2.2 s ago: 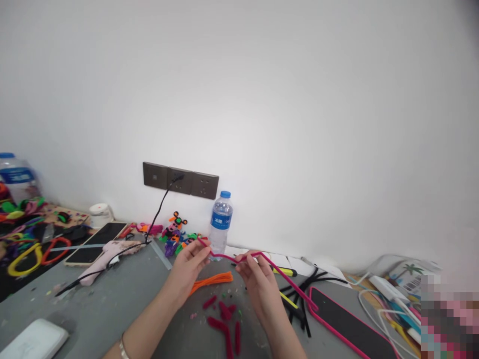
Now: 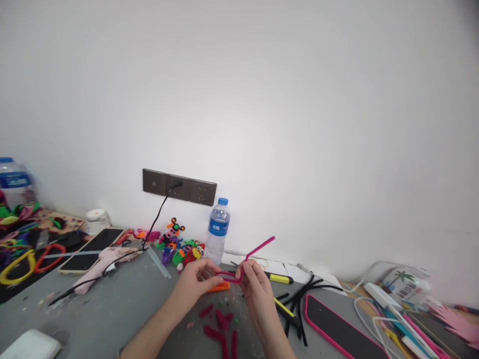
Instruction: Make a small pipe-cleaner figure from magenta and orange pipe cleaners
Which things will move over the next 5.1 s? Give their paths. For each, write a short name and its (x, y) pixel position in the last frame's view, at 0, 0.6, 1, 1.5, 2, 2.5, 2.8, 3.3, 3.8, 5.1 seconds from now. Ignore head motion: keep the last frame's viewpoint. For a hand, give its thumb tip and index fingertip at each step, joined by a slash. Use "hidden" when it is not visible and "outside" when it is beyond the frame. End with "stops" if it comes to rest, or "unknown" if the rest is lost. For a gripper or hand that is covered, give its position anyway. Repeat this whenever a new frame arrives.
long magenta pipe cleaner: (244, 263) (249, 259) (250, 259) (244, 261) (230, 254) (233, 264) stops
black pipe cleaner: hidden hidden hidden hidden (254, 296) (251, 295) (250, 292) (245, 278) (232, 285) (241, 275)
left hand: (224, 278)/(220, 276) (227, 285)/(225, 287) (227, 285)/(224, 286) (215, 266)/(213, 267) (206, 263)/(201, 266) (206, 265)/(206, 262) (216, 276)/(221, 275) (220, 281)/(225, 278) (220, 283)/(223, 288) (222, 284)/(229, 289)
right hand: (245, 262)/(244, 273) (249, 261)/(249, 270) (249, 261)/(249, 269) (245, 263)/(245, 261) (278, 272)/(277, 272) (258, 299)/(253, 295) (256, 293)/(253, 297) (247, 280)/(244, 282) (236, 290)/(231, 289) (242, 270)/(233, 278)

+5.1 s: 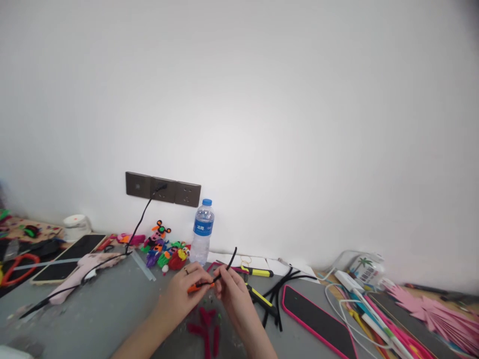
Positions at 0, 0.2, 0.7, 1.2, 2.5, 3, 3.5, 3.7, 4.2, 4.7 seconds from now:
left hand: (205, 282)/(212, 286) (211, 289)/(217, 295) (213, 300)/(219, 304) (206, 272)/(204, 273) (213, 283)/(206, 287) (212, 284)/(210, 282) (204, 277)/(206, 279) stops
right hand: (223, 267)/(216, 275) (225, 269)/(217, 280) (224, 273)/(216, 284) (217, 276)/(210, 282) (217, 280)/(212, 270) (220, 276)/(218, 277) stops

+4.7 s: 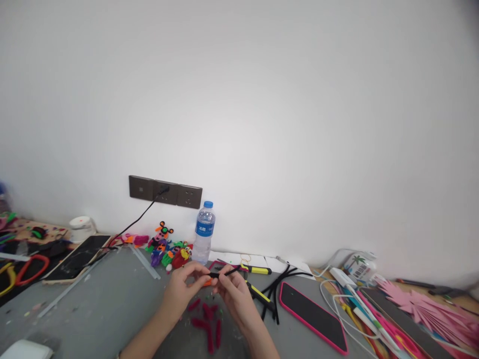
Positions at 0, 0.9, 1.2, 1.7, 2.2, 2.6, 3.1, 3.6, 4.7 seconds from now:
black pipe cleaner: (222, 274) (216, 270) (212, 271) (208, 274) (213, 269) (211, 270) (213, 271) (213, 269) (214, 285)
left hand: (208, 275)/(208, 277) (208, 270)/(207, 271) (206, 265)/(205, 266) (207, 269)/(206, 270) (210, 272)/(210, 270) (208, 268)/(207, 269) (211, 270)/(212, 275) (213, 274)/(213, 270) (221, 294)/(215, 304)
right hand: (223, 274)/(221, 275) (219, 272)/(217, 274) (217, 273)/(218, 280) (211, 279)/(212, 283) (218, 272)/(218, 275) (213, 274)/(215, 279) (219, 271)/(217, 275) (223, 270)/(222, 273) (219, 277)/(221, 284)

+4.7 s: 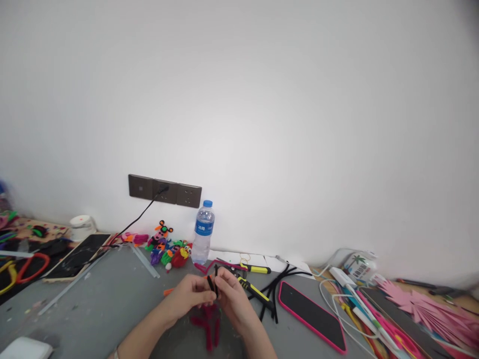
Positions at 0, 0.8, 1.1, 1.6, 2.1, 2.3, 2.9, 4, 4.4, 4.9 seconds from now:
black pipe cleaner: (213, 283) (223, 273) (255, 262) (227, 297) (228, 297) (228, 297) (222, 280) stops
short magenta pipe cleaner piece: hidden hidden hidden (203, 302) (201, 287) (204, 289) (204, 285) (209, 285) stops
left hand: (219, 293)/(213, 303) (212, 279)/(209, 287) (207, 293)/(207, 296) (203, 308)/(207, 310) (204, 294)/(207, 293) (204, 297)/(209, 295) (213, 287)/(210, 292) (213, 287)/(214, 293) (216, 289)/(215, 298) (215, 290)/(212, 306)
right hand: (218, 276)/(219, 283) (227, 267)/(227, 268) (259, 257)/(255, 260) (225, 276)/(232, 288) (243, 265)/(242, 266) (230, 284)/(230, 287) (227, 287)/(224, 277) (219, 276)/(220, 276) (220, 277)/(220, 273) (220, 275)/(223, 277)

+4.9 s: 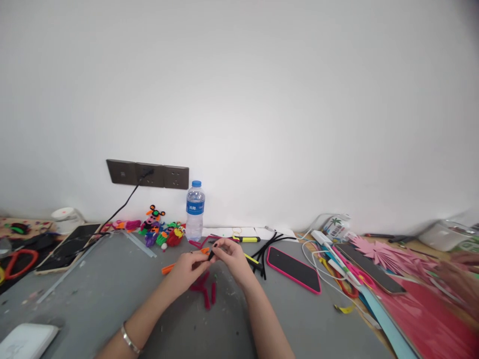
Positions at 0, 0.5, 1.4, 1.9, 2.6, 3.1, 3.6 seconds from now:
left hand: (209, 262)/(207, 275) (206, 258)/(204, 272) (208, 258)/(207, 273) (209, 257)/(208, 271) (211, 264)/(213, 271) (206, 255)/(207, 266) (207, 256)/(207, 265)

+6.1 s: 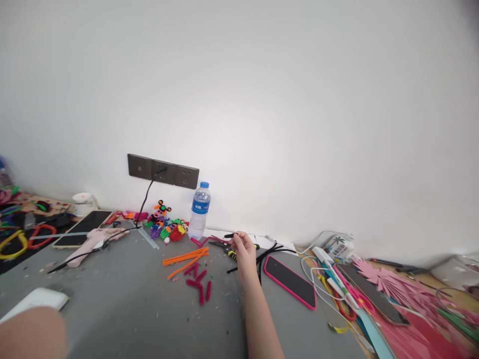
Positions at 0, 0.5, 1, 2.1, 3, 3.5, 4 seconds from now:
black pipe cleaner: (230, 235) (230, 235) (230, 243) (217, 260) stops
short magenta pipe cleaner piece: (189, 269) (189, 269) (189, 269) (192, 264) (190, 254) (189, 248) (188, 248)
right hand: (235, 234)/(236, 236) (235, 234)/(235, 236) (233, 236)/(233, 240) (223, 243)/(224, 247) (164, 252)/(157, 248) (63, 252)/(71, 248) (65, 261)/(71, 256)

